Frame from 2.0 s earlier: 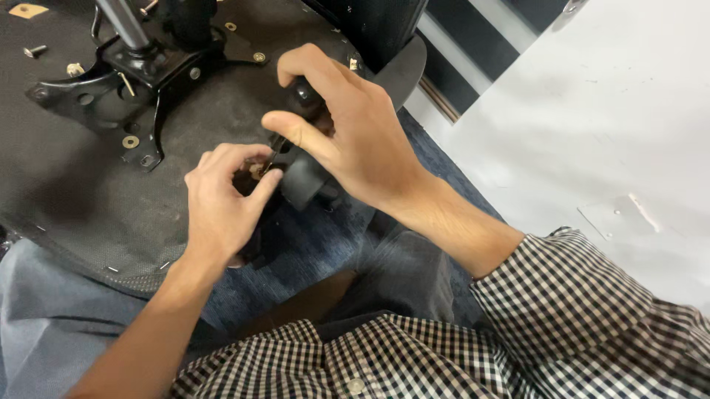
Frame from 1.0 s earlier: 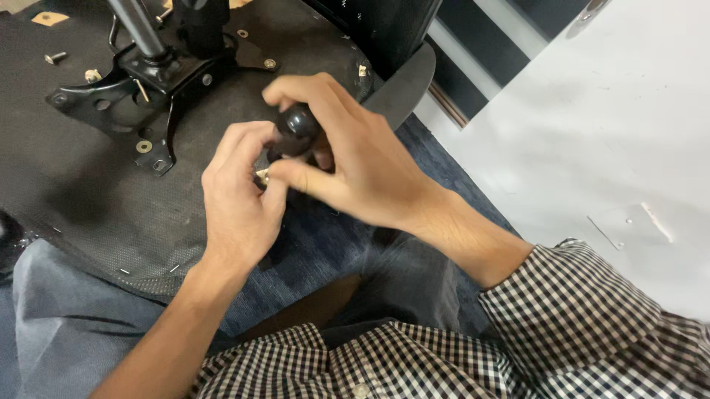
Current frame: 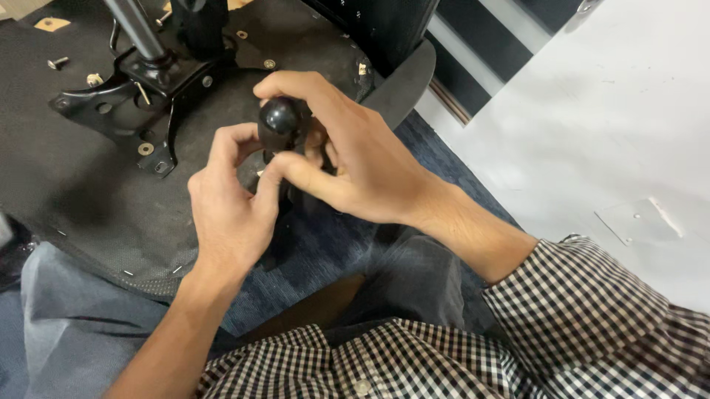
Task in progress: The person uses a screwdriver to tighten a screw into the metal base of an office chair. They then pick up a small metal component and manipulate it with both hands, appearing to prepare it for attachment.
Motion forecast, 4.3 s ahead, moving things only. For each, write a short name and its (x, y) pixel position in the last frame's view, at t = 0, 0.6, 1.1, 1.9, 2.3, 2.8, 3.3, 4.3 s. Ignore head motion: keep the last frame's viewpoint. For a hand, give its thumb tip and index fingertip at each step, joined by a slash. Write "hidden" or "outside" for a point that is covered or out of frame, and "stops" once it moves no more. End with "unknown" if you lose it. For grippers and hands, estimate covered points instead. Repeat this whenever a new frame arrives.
black-handled screwdriver: (278, 126) (288, 135) (288, 144) (292, 136) (298, 138) (310, 151) (315, 141) (299, 134)
left hand: (276, 161)/(259, 133) (292, 173)/(272, 136) (285, 174)/(280, 138) (295, 171)/(282, 138) (297, 176)/(284, 139) (299, 174)/(292, 138) (297, 169)/(292, 133) (296, 170)/(278, 134)
right hand: (275, 162)/(271, 96) (271, 166)/(274, 115) (267, 175)/(277, 115) (279, 172)/(288, 115) (286, 171)/(299, 115) (290, 182)/(298, 129) (304, 172)/(291, 118) (286, 167)/(286, 110)

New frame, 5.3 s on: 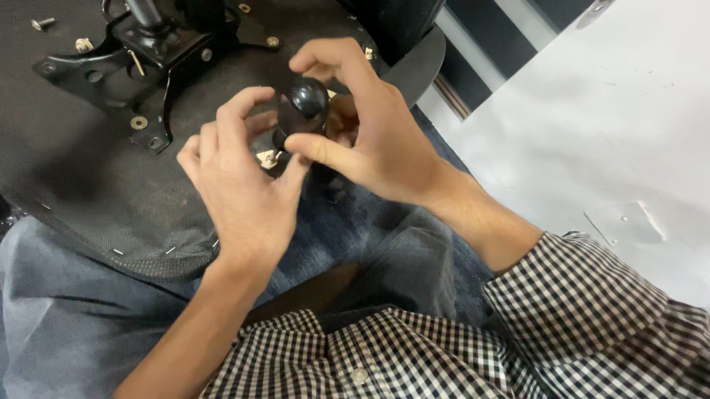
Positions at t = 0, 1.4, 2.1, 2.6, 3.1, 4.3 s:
black-handled screwdriver: (301, 112) (320, 121) (314, 123) (315, 128) (321, 133) (312, 141)
left hand: (303, 146)/(266, 94) (302, 153)/(292, 115) (314, 164)/(266, 84) (308, 162)/(291, 130) (307, 158)/(295, 123) (298, 164)/(289, 131)
right hand: (295, 147)/(305, 71) (311, 156)/(303, 100) (296, 158)/(309, 96) (304, 161)/(314, 104) (296, 167)/(298, 117) (286, 171)/(300, 119)

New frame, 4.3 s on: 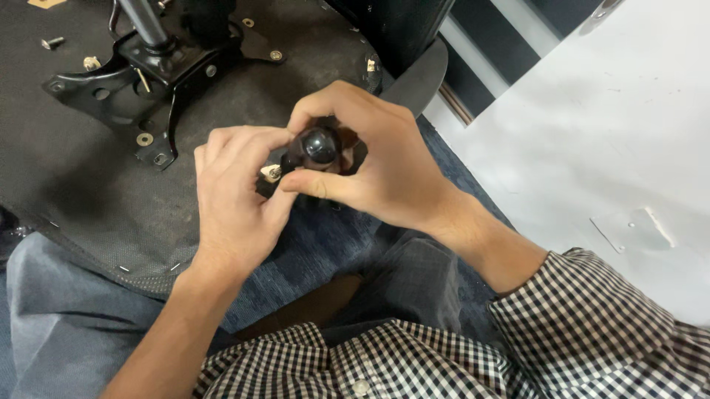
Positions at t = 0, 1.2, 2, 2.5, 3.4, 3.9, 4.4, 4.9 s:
black-handled screwdriver: (313, 152) (304, 146) (302, 139) (302, 150) (310, 136) (300, 135) (303, 151) (336, 122)
left hand: (300, 174)/(291, 141) (299, 170)/(283, 132) (303, 172)/(286, 132) (300, 171)/(292, 136) (297, 166)/(285, 126) (302, 168)/(282, 131) (302, 175)/(291, 135) (300, 148)/(285, 100)
right hand: (287, 182)/(301, 131) (288, 177)/(294, 120) (290, 166)/(295, 114) (287, 184)/(292, 125) (304, 170)/(289, 114) (291, 172)/(287, 117) (291, 185)/(300, 128) (309, 133)/(328, 93)

